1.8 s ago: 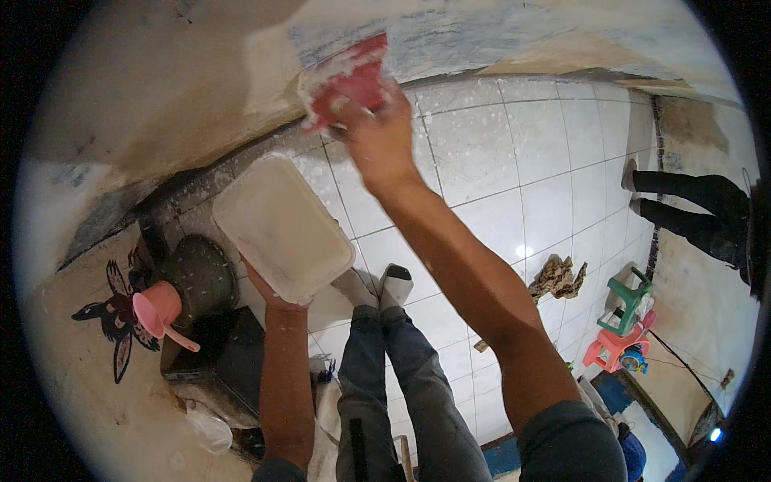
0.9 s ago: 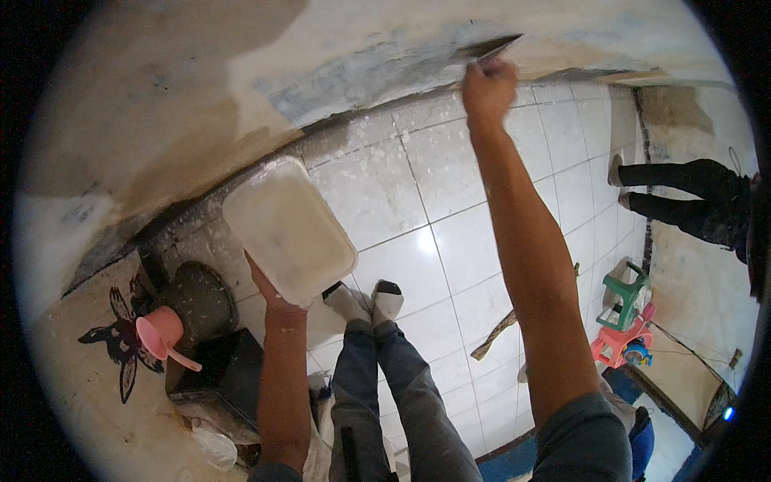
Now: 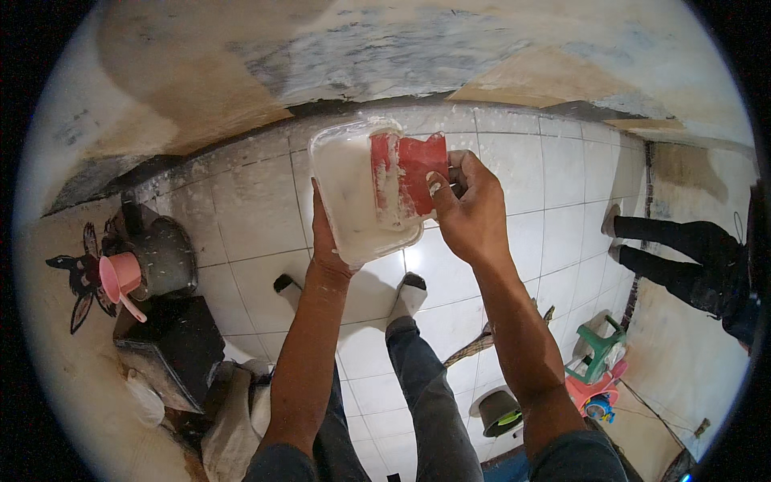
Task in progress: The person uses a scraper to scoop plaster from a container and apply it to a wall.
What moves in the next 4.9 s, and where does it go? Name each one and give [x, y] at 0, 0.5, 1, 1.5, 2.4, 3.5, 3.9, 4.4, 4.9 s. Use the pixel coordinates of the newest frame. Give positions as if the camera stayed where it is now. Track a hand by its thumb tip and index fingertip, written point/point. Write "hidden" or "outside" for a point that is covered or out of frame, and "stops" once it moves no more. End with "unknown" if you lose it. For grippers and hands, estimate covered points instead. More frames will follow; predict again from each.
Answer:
white rectangular plastic plaster container: [361, 190] [393, 167] [368, 161] [327, 195] [299, 213] [339, 187] [360, 197] [359, 184] [355, 161]
red plastic scraper: [406, 177] [409, 161] [469, 107] [481, 95] [342, 62] [398, 184] [380, 191] [396, 178] [483, 94]
left hand: [312, 179]/[362, 157] [355, 147]/[400, 134] [322, 152]/[355, 135] [284, 192]/[317, 172] [256, 213]/[287, 192] [287, 188]/[337, 154] [309, 170]/[367, 160] [310, 163]/[369, 145] [302, 155]/[342, 135]
right hand: [435, 176]/[436, 168] [435, 158]/[431, 160] [475, 106]/[467, 100] [461, 95]/[470, 93] [312, 74]/[325, 72] [421, 206]/[423, 193] [414, 201]/[412, 190] [435, 190]/[427, 186] [491, 103]/[487, 97]

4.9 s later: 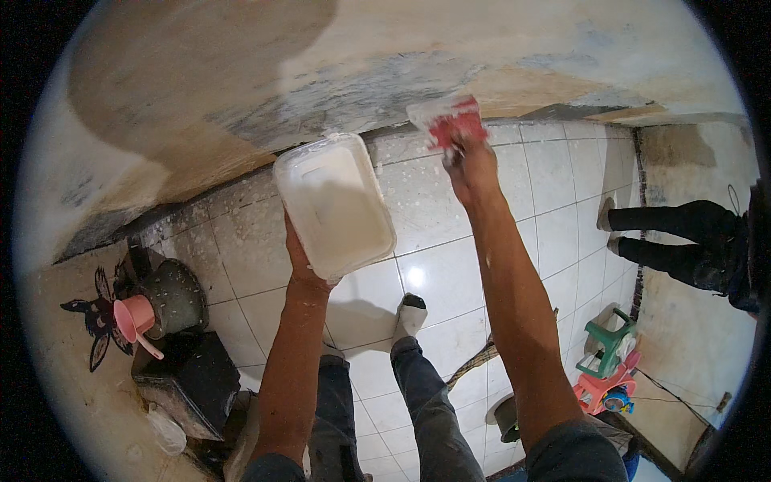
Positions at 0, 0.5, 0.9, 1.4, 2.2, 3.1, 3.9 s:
white rectangular plastic plaster container: [335, 205] [319, 231] [309, 248] [302, 262] [284, 300] [254, 309] [261, 304]
red plastic scraper: [448, 122] [440, 136] [424, 101] [481, 102] [471, 64] [309, 111] [279, 143]
left hand: [287, 205]/[320, 182] [275, 236]/[302, 211] [267, 252]/[291, 225] [261, 268]/[286, 243] [245, 312]/[275, 280] [229, 315]/[243, 293] [233, 304]/[248, 287]
right hand: [457, 130]/[453, 125] [445, 135]/[432, 137] [437, 86]/[421, 94] [468, 108]/[466, 104] [443, 73]/[460, 76] [290, 127]/[305, 118] [262, 168]/[276, 160]

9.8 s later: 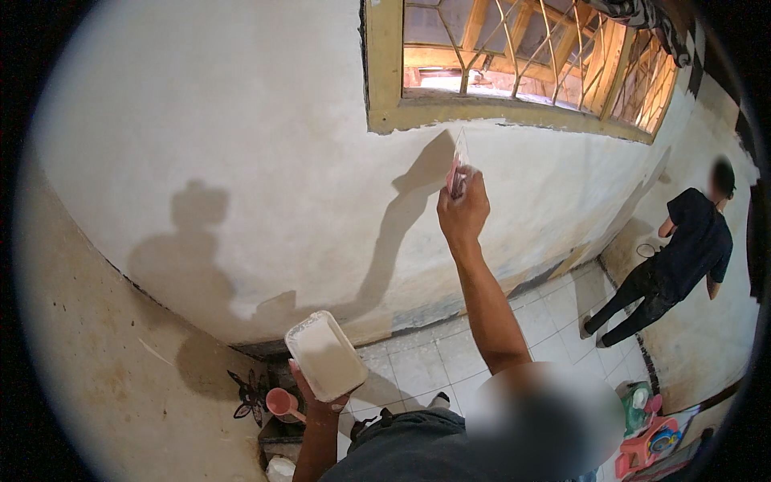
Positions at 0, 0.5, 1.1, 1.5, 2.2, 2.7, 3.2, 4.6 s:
white rectangular plastic plaster container: [325, 355] [318, 358] [319, 357] [321, 360] [322, 344] [336, 335] [323, 331] [283, 338]
red plastic scraper: [459, 163] [364, 154] [322, 339] [324, 352] [353, 301] [359, 314] [392, 207] hidden
left hand: [288, 364]/[316, 340] [280, 369]/[310, 345] [284, 352]/[314, 329] [291, 353]/[320, 339] [308, 369]/[309, 321] [301, 328]/[335, 310] [287, 329]/[318, 312] [245, 338]/[278, 323]
right hand: [446, 181]/[458, 172] [360, 196]/[354, 180] [329, 328]/[338, 325] [332, 343]/[331, 339] [374, 285]/[367, 283] [375, 300]/[373, 303] [387, 227]/[399, 224] outside

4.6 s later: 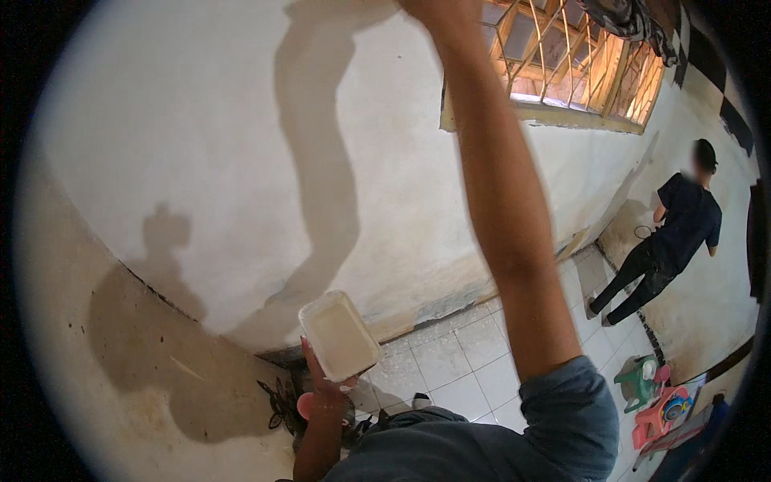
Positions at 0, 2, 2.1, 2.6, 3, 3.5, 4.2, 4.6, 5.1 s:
white rectangular plastic plaster container: [340, 336] [327, 341] [329, 339] [330, 347] [331, 355] [333, 351] [346, 343] [353, 340] [344, 340]
red plastic scraper: hidden [397, 25] outside [394, 85] [436, 203] [339, 119] [404, 205] [413, 219] [349, 75]
left hand: [300, 342]/[332, 322] [288, 349]/[318, 322] [288, 349]/[317, 322] [294, 356]/[325, 330] [293, 363]/[324, 341] [296, 363]/[323, 338] [308, 351]/[335, 327] [318, 346]/[344, 322] [306, 354]/[333, 325]
right hand: outside [408, 57]/[395, 36] [404, 25]/[390, 5] [389, 125]/[382, 110] [428, 225]/[434, 227] [329, 141]/[343, 110] [402, 232]/[396, 217] [420, 235]/[425, 230] [394, 101]/[398, 90]

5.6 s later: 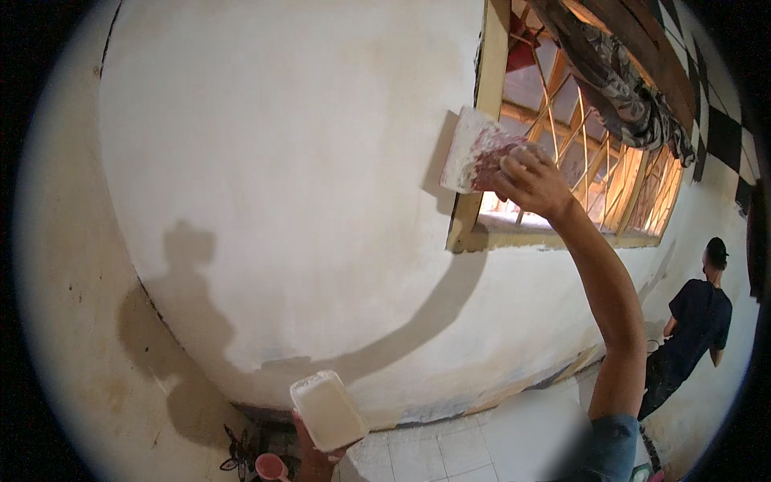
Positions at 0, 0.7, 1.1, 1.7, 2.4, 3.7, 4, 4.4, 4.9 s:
white rectangular plastic plaster container: [328, 411] hidden hidden hidden hidden [299, 434] [308, 431] [321, 425] hidden
red plastic scraper: [478, 153] [414, 41] [478, 14] [397, 285] [319, 414] [326, 415] [336, 411] [351, 411] [430, 43]
right hand: [484, 181]/[478, 169] [454, 73]/[432, 60] [491, 43]/[488, 27] [388, 306]/[389, 297] [336, 408]/[336, 405] [347, 409]/[344, 414] [360, 406]/[357, 413] [374, 405]/[370, 402] [438, 75]/[445, 56]

